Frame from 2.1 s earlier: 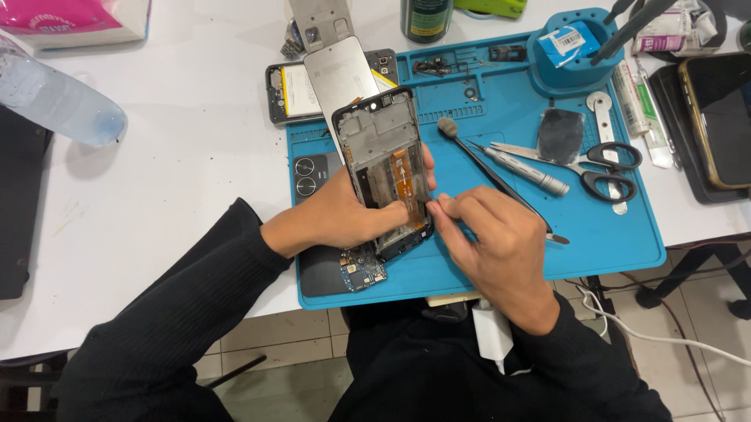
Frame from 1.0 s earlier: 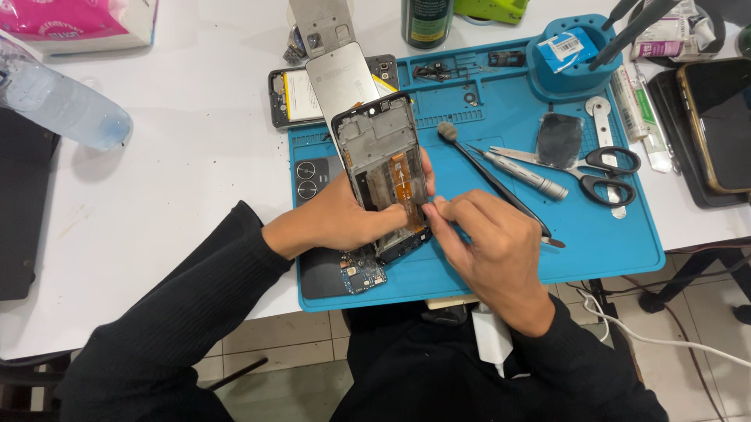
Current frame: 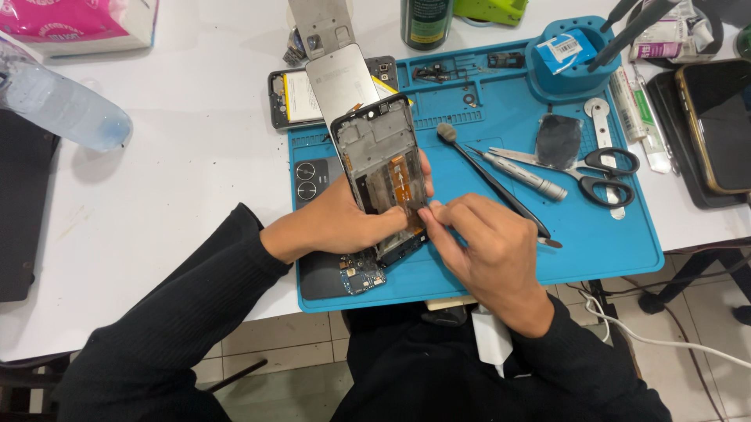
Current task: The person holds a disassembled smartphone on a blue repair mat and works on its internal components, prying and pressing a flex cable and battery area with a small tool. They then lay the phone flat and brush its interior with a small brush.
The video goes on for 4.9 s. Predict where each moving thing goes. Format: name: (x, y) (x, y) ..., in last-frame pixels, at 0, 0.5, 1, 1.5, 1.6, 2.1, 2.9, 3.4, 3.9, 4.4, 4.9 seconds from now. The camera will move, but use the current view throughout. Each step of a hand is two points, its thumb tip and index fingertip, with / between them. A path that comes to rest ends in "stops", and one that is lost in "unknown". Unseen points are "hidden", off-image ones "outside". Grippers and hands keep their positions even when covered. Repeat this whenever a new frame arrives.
disassembled phone frame with orange flex cable: (380, 181) (381, 180) (381, 180) (383, 181) (387, 180) (390, 192) (380, 200) (382, 201) (379, 197) (380, 200) (370, 182)
thin metal pry tool: (493, 225) (495, 225) (495, 227) (500, 226) (503, 223) (512, 226) (495, 229) (495, 230) (489, 234) (491, 232) (491, 226)
left hand: (406, 215)/(428, 174) (407, 216)/(430, 174) (405, 218)/(429, 174) (412, 215)/(431, 171) (413, 215)/(431, 173) (418, 222)/(444, 181) (401, 233)/(428, 186) (411, 235)/(435, 188) (410, 231)/(431, 179) (408, 237)/(435, 184) (399, 212)/(417, 164)
right hand: (424, 212)/(442, 220) (425, 213)/(443, 220) (425, 213)/(445, 222) (429, 216)/(448, 220) (432, 215)/(451, 219) (442, 220)/(470, 202) (438, 224)/(456, 217) (437, 228)/(458, 217) (433, 234)/(447, 216) (449, 229)/(452, 216) (446, 218)/(450, 205)

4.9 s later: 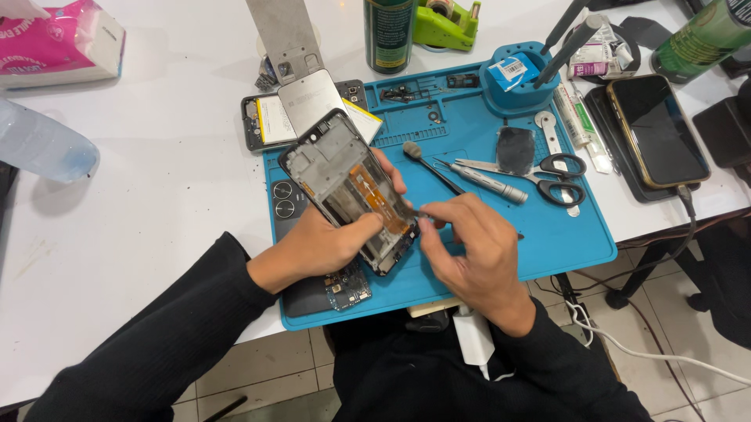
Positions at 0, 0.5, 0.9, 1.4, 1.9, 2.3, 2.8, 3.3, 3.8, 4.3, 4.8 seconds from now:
left hand: (379, 217)/(391, 173) (376, 203)/(380, 164) (382, 207)/(388, 173) (388, 204)/(391, 172) stops
right hand: (421, 220)/(425, 207) (420, 230)/(403, 199) (421, 231)/(400, 196) (421, 228)/(404, 193) (421, 231)/(405, 199) (421, 229)/(404, 198) (422, 227)/(409, 195) (425, 230)/(412, 198) (421, 229)/(407, 199) stops

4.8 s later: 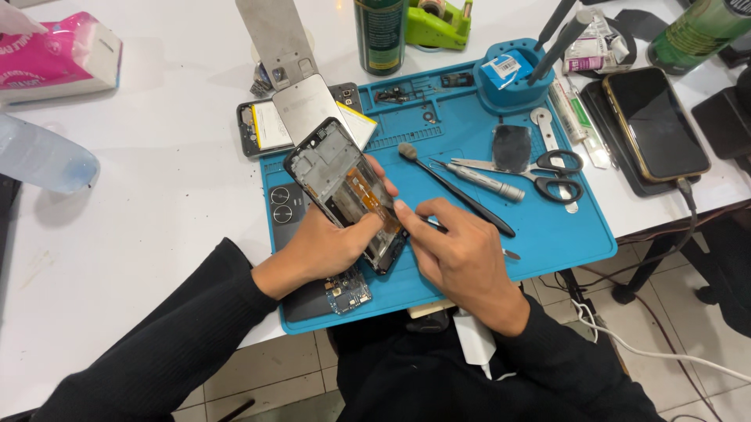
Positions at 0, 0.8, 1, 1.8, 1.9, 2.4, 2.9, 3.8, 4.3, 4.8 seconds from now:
thin metal pry tool: (455, 234) (457, 232) (455, 228) (456, 235) (451, 232) (455, 236) (451, 232) (450, 228) (445, 223) (442, 225)

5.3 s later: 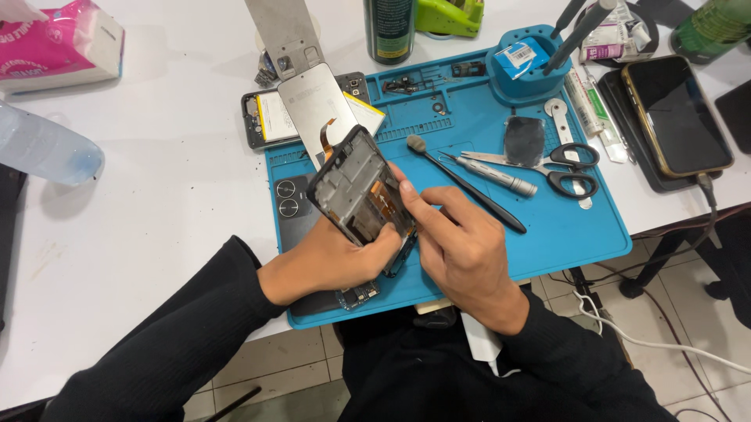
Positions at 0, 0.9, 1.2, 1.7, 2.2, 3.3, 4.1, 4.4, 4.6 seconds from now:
disassembled phone frame with orange flex cable: (365, 199) (371, 195) (371, 189) (365, 185) (364, 186) (360, 174) (367, 196) stops
left hand: (393, 231)/(403, 192) (403, 226)/(413, 185) (404, 220)/(414, 176) (400, 215)/(408, 175) (397, 220)/(411, 177) (355, 162)/(383, 117) (356, 197)/(402, 160) (363, 199)/(407, 168) (361, 194)/(406, 168)
right hand: (423, 217)/(403, 183) (425, 218)/(419, 190) (427, 217)/(420, 188) (417, 215)/(406, 185) (416, 212)/(405, 183) (415, 216)/(398, 189) stops

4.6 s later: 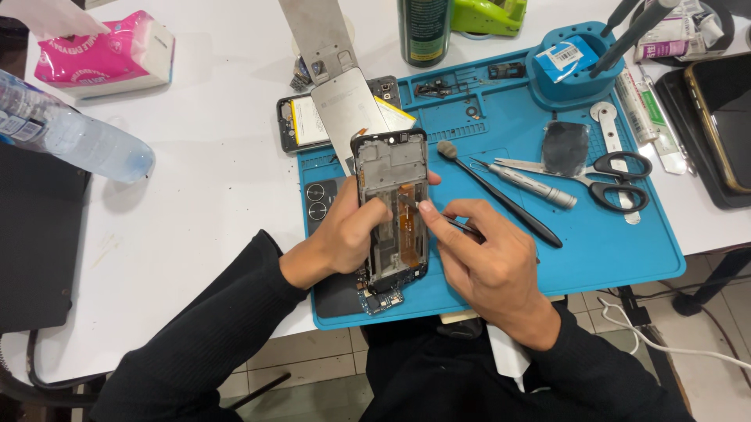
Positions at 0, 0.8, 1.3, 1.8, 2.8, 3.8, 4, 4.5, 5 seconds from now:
left hand: (384, 208)/(431, 182) (386, 211)/(430, 188) (387, 213)/(429, 189) (389, 215)/(431, 191) (395, 219)/(441, 189) (395, 222)/(441, 185) (387, 226)/(436, 187) (385, 227)/(436, 183) (395, 219)/(440, 183)

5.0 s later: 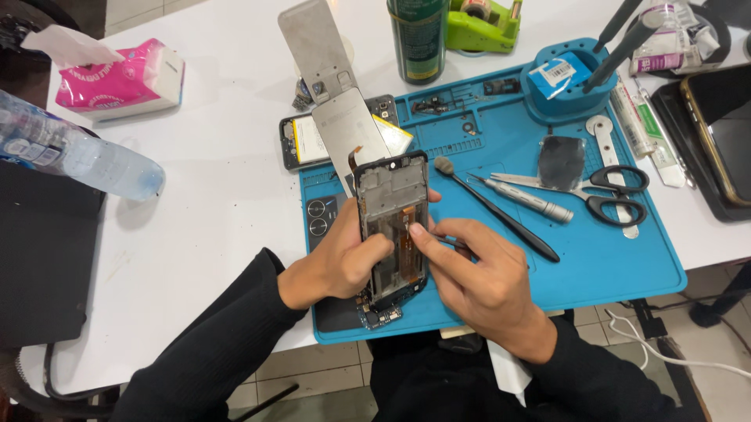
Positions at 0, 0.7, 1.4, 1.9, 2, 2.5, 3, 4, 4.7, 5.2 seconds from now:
disassembled phone frame with orange flex cable: (393, 227) (392, 228) (390, 225) (401, 224) (404, 223) (406, 225) (399, 229) (393, 233) (394, 240) (399, 242)
thin metal pry tool: (462, 246) (458, 246) (462, 244) (470, 241) (470, 239) (478, 242) (465, 243) (464, 249) (466, 254) (468, 256)
left hand: (385, 240)/(429, 204) (385, 241)/(395, 152) (381, 234)/(401, 144) (404, 222)/(407, 150) (400, 228)/(408, 153) (397, 235)/(410, 153) (388, 240)/(408, 153) (383, 243)/(406, 156) (383, 252)/(408, 162) (389, 253)/(411, 161)
right hand: (430, 248)/(414, 225) (433, 254)/(413, 230) (433, 249)/(410, 221) (442, 244)/(425, 219) (443, 244)/(428, 220) (445, 250)/(433, 223) (436, 249)/(418, 223) (435, 253)/(418, 227) (436, 256)/(418, 234) (434, 257)/(418, 234)

